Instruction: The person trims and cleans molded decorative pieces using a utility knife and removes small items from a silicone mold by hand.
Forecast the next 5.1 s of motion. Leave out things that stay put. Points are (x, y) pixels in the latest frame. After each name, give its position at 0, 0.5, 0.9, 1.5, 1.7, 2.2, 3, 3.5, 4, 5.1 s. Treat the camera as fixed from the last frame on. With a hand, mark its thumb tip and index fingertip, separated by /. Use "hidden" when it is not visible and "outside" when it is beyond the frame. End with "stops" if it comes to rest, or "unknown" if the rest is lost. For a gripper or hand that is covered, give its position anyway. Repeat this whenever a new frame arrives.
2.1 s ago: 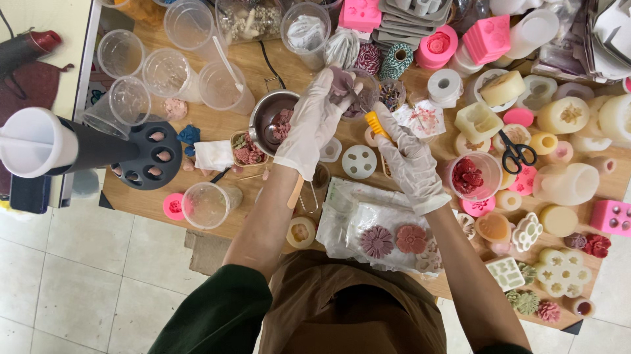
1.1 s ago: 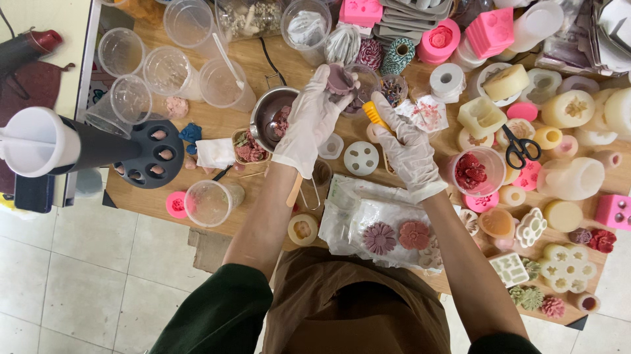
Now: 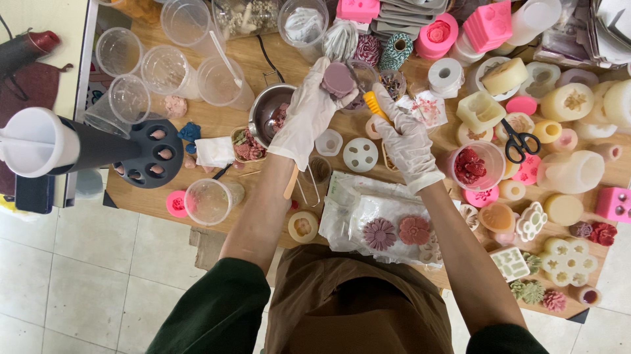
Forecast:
mauve molded flower piece with flat back: (338, 79) (340, 81) (343, 82) (343, 84) (343, 84) (344, 84) (341, 84) (340, 83) (321, 75) (324, 78)
yellow utility knife: (374, 104) (367, 112) (366, 113) (372, 111) (366, 112) (364, 109) (381, 106) (378, 104) (362, 116) (364, 112)
left hand: (320, 62)/(333, 59) (317, 55)/(350, 63) (326, 59)/(351, 62) (327, 65)/(344, 63) (329, 66)/(345, 63) (330, 70)/(345, 67) (326, 71)/(334, 63) (331, 67)/(336, 62) (337, 90)/(316, 49) (332, 91)/(318, 50)
right hand: (375, 122)/(378, 91) (371, 130)/(373, 98) (370, 131)/(369, 98) (371, 128)/(377, 96) (369, 129)/(371, 98) (369, 128)/(372, 98) (384, 119)/(387, 98) (384, 117)/(382, 99) (364, 134)/(369, 103) (366, 127)/(371, 96)

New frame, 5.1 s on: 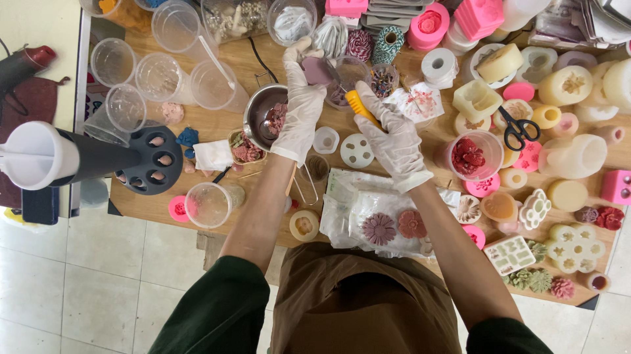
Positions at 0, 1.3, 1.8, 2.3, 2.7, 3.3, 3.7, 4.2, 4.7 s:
mauve molded flower piece with flat back: (317, 71) (316, 73) (315, 70) (315, 69) (314, 71) (321, 66) (319, 73) (316, 85) (307, 149)
yellow utility knife: (357, 104) (347, 107) (347, 106) (349, 106) (347, 108) (366, 115) (377, 114) (378, 124) (393, 148)
left hand: (326, 84)/(308, 42) (323, 66)/(305, 47) (331, 71)/(306, 43) (317, 62)/(302, 41) (304, 62)/(300, 46) (327, 83)/(304, 34) (337, 79)/(319, 43) (279, 61)/(314, 54) (246, 131)/(298, 111)
right hand: (360, 120)/(364, 87) (347, 123)/(356, 93) (348, 124)/(355, 94) (350, 123)/(357, 91) (349, 125)/(356, 92) (372, 115)/(370, 105) (373, 114)/(370, 115) (370, 119)/(369, 123) (388, 127)/(380, 141)

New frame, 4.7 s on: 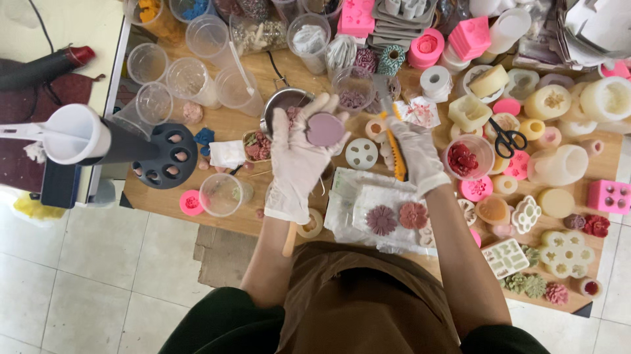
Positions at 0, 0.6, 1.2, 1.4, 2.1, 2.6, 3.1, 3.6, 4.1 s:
mauve molded flower piece with flat back: (323, 130) (375, 224) (343, 210) (340, 164) (341, 64) (337, 64) (335, 68) (332, 66) (348, 82)
yellow utility knife: (393, 141) (487, 247) (466, 243) (458, 208) (388, 92) (383, 87) (380, 90) (384, 96) (436, 130)
left hand: (275, 111)/(318, 98) (351, 211)/(373, 169) (337, 223)/(345, 183) (330, 165)/(345, 137) (340, 48)/(356, 51) (338, 47)/(352, 52) (339, 50)/(350, 61) (333, 49)/(339, 55) (336, 76)/(347, 60)
right hand: (390, 121)/(383, 136) (496, 244)/(478, 219) (466, 243)/(456, 226) (454, 216)/(450, 182) (387, 108)/(384, 71) (383, 107)/(380, 68) (385, 110)/(379, 71) (388, 99)/(386, 97) (429, 123)/(420, 132)

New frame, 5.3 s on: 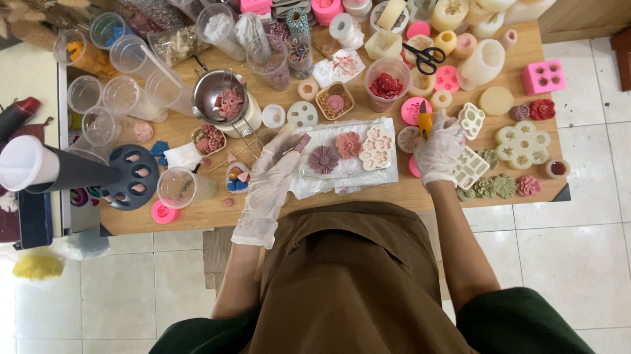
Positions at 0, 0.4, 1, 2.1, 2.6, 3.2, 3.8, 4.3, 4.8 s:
mauve molded flower piece with flat back: (296, 146) (295, 151) (313, 152) (322, 152) (320, 151) (326, 149) hidden hidden hidden
yellow utility knife: (425, 123) (432, 142) stops
white rectangular silicone mold: (467, 167) (467, 167) (467, 167) (467, 167) (462, 173) (481, 168) (350, 145) (332, 120) (332, 122)
small green scalloped piece: hidden hidden hidden hidden hidden hidden (337, 161) (332, 139) (332, 141)
purple molded daisy piece: (322, 159) (323, 166) (343, 169) stops
left hand: (295, 155)/(290, 130) (305, 164)/(289, 135) (317, 161)/(305, 142) (317, 156)/(321, 141) (314, 156)/(319, 145) (323, 149)/(328, 134) (320, 147)/(330, 147) (311, 143)/(320, 146) (308, 149)/(320, 144)
right hand: (423, 140)/(440, 107) (316, 181)/(312, 142) (357, 173)/(351, 153) (480, 206)/(494, 187) (471, 180)/(488, 167) (484, 167)/(486, 164) (358, 97)/(354, 77) (333, 145)/(330, 118) (335, 146)/(328, 110)

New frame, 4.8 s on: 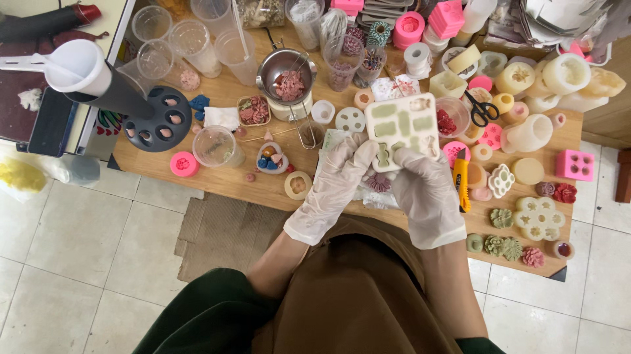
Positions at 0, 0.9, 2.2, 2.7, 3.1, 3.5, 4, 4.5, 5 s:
white rectangular silicone mold: (403, 131) (415, 133) (413, 137) (505, 134) (504, 133) (445, 137) (416, 138) (415, 139) (408, 140)
small green bow-shaped piece: (384, 154) (392, 158) (378, 158) (368, 164) hidden hidden hidden hidden hidden
small green scalloped piece: (398, 148) (408, 150) (418, 155) (507, 147) (507, 146) (438, 157) (423, 158) stops
left hand: (373, 148)/(382, 148) (396, 177)/(401, 134) (385, 175)/(382, 159) (372, 173)/(371, 170) (402, 166)/(401, 163) (400, 141)/(409, 153) (393, 148)/(397, 145) (402, 160)/(402, 146) (401, 164)/(405, 145)
right hand: (403, 153)/(403, 119) (410, 159)/(420, 124) (396, 161)/(420, 126) (485, 146)/(513, 120) (488, 149)/(513, 122) (454, 157)/(455, 126) (445, 158)/(431, 140) (445, 158)/(433, 146) (439, 156)/(435, 150)

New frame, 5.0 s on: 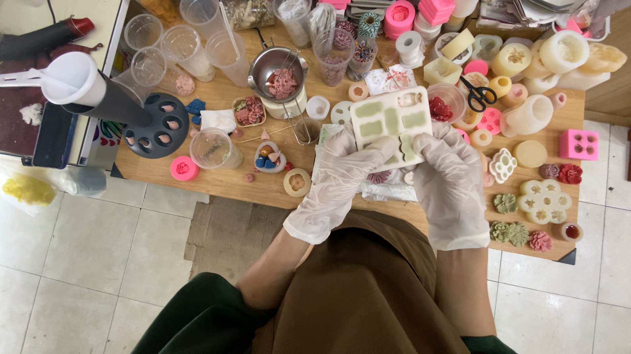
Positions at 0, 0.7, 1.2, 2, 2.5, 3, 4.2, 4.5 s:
white rectangular silicone mold: (392, 127) (381, 122) (379, 120) (361, 130) (382, 139) (390, 158) (361, 141) (370, 144)
left hand: (387, 151)/(391, 132) (385, 147)/(387, 133) (383, 145)/(383, 131) (364, 139)/(360, 121) (380, 153)/(380, 133) (375, 131)/(381, 142) (333, 132)/(338, 132) (342, 137)/(344, 135)
right hand: (425, 140)/(420, 134) (386, 154)/(406, 138) (405, 143)/(413, 129) (407, 151)/(412, 143) (407, 144)/(412, 121) (409, 143)/(419, 126) (409, 145)/(405, 136) (410, 147)/(409, 143)

